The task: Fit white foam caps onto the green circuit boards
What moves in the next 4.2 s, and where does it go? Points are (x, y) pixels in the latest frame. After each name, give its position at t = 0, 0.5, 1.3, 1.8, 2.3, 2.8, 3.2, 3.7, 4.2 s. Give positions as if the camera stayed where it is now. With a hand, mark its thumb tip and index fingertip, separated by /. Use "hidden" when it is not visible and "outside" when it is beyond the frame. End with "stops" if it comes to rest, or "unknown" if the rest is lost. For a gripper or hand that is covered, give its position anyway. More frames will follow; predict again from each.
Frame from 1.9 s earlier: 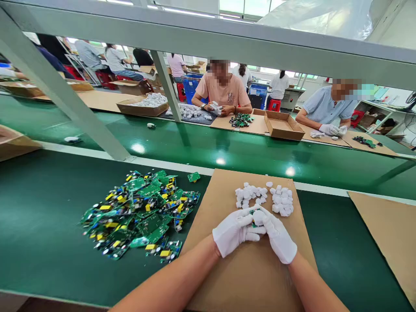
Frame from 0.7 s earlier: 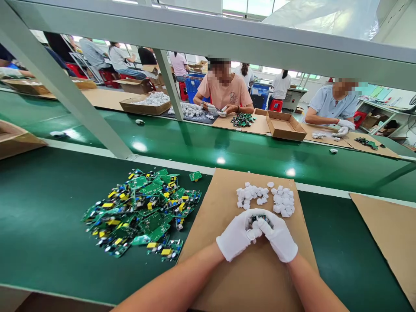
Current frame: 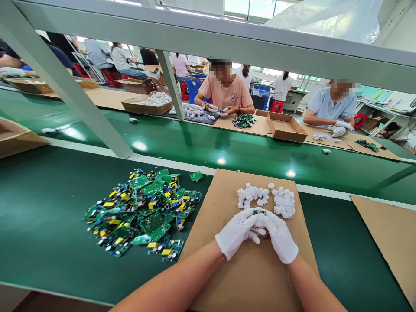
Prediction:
green circuit board: (259, 213) (261, 216) (248, 166) (243, 166) (234, 167) stops
green circuit board: (196, 176) (196, 176) (196, 176) (196, 176) (196, 176) (196, 176) (213, 185) (243, 201) (232, 197)
white foam cap: (259, 220) (261, 223) (248, 166) (243, 165) (235, 164) stops
left hand: (261, 217)/(269, 217) (264, 220)/(269, 218) (245, 164)/(239, 160) (241, 169)/(241, 163) (248, 209)/(247, 207) (233, 185)/(234, 174) unknown
right hand: (263, 215)/(252, 211) (260, 216)/(252, 212) (251, 227)/(245, 215) (254, 221)/(246, 211) (257, 218)/(252, 202) (260, 217)/(257, 210) (260, 212)/(259, 226) (259, 223)/(257, 230) (244, 258)/(248, 218)

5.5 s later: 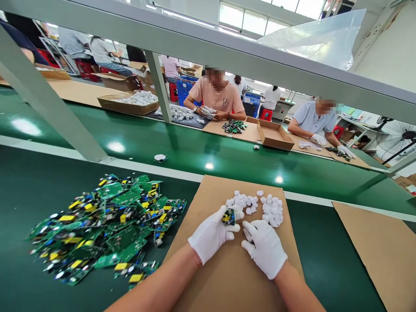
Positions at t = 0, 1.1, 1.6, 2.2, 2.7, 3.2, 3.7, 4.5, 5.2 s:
green circuit board: (228, 217) (240, 223) (242, 225) (242, 222) (244, 225) (242, 231) (246, 228) stops
white foam cap: (248, 232) (258, 233) (258, 235) (253, 238) (251, 232) (246, 233) (244, 233) (251, 230) (247, 235)
left hand: (229, 207)/(237, 210) (247, 228)/(249, 223) (246, 229)/(249, 215) (249, 226)/(249, 225) (251, 228)/(249, 234) (244, 224)/(247, 229) (249, 228)/(247, 235) (249, 232)/(253, 229) (249, 228)/(248, 230)
right hand: (247, 242)/(243, 224) (252, 227)/(253, 219) (250, 232)/(250, 228) (247, 233)/(242, 230) (244, 234)/(249, 212) (247, 233)/(242, 223) (241, 237)/(245, 211) (254, 227)/(248, 211) (245, 229)/(239, 219)

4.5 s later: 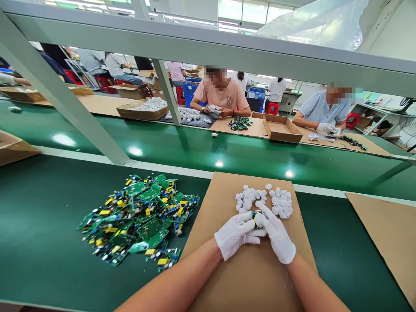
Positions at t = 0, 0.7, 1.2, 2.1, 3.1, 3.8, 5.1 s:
green circuit board: (256, 217) (254, 217) (256, 216) (256, 217) hidden (174, 166) (174, 166)
green circuit board: (168, 259) (168, 259) (168, 259) (168, 259) hidden hidden (229, 205)
white foam cap: (259, 220) (254, 224) (255, 223) (255, 223) hidden (173, 164) (173, 164)
left hand: (258, 222)/(262, 220) (257, 218)/(258, 221) (262, 222)/(265, 224) (262, 230)/(263, 226) (240, 164)/(236, 159) (144, 278)/(173, 247) (233, 212)/(237, 198)
right hand: (262, 218)/(257, 204) (255, 220)/(248, 211) (258, 219)/(251, 210) (259, 218)/(252, 209) (257, 220)/(250, 206) (254, 219)/(249, 209) (247, 225)/(244, 220)

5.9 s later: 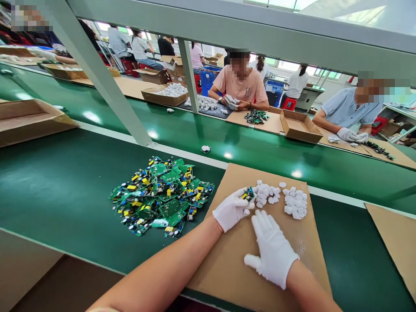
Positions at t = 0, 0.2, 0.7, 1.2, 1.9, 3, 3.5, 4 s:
green circuit board: (248, 194) (248, 193) (252, 198) (260, 210) (260, 210) (257, 217) (259, 214) (263, 220)
left hand: (250, 204)/(252, 190) (250, 204)/(252, 190) (255, 207)/(256, 189) (265, 222)/(264, 208) (268, 217)/(269, 216) (266, 219)/(270, 212) unknown
right hand: (248, 259)/(252, 218) (247, 261)/(247, 222) (268, 221)/(265, 223) (272, 218)/(270, 214) (267, 220)/(262, 212) unknown

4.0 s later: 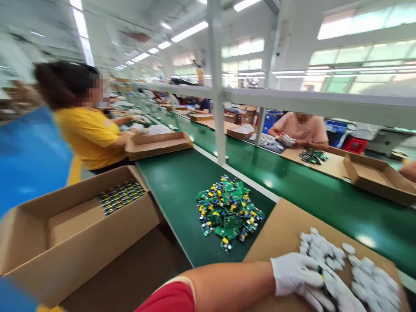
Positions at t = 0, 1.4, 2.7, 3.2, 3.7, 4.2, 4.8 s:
green circuit board: (324, 279) (325, 275) (328, 272) (329, 271) (321, 253) (311, 214) (292, 195)
white foam cap: hidden (327, 282) (333, 283) (332, 279) (322, 256) (311, 214) (294, 194)
left hand: (325, 285)/(332, 279) (338, 288)/(340, 298) (334, 283)/(342, 288) (335, 285)/(342, 292) (320, 257)/(324, 259) (315, 214)/(307, 203) (292, 210)/(295, 202)
right hand: (323, 273)/(314, 255) (321, 277)/(312, 261) (334, 275)/(314, 262) (328, 275)/(312, 264) (331, 276)/(333, 253) (329, 276)/(330, 254) (329, 276)/(327, 267)

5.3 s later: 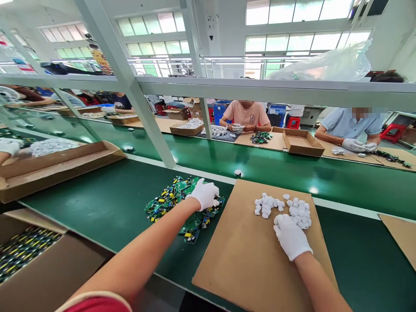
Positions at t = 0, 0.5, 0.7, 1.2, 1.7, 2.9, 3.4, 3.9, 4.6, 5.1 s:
green circuit board: (216, 203) (255, 205) (257, 204) (254, 202) (256, 205) (266, 219) (266, 218) (267, 219) (272, 220) (270, 223)
left hand: (219, 204)/(217, 199) (255, 196)/(259, 199) (259, 202)/(262, 197) (255, 202)/(257, 195) (259, 209)/(261, 197) (274, 223)/(277, 221) (272, 218)/(273, 224) (271, 218)/(273, 223) (271, 219)/(277, 221) (270, 223)/(274, 223)
right hand: (277, 225)/(275, 226) (255, 264)/(258, 226) (260, 260)/(266, 224) (254, 276)/(253, 232) (273, 230)/(272, 229) (274, 226)/(269, 220) (270, 226)/(266, 219) (269, 225)/(266, 218) (268, 224)/(265, 215) (271, 221)/(267, 213)

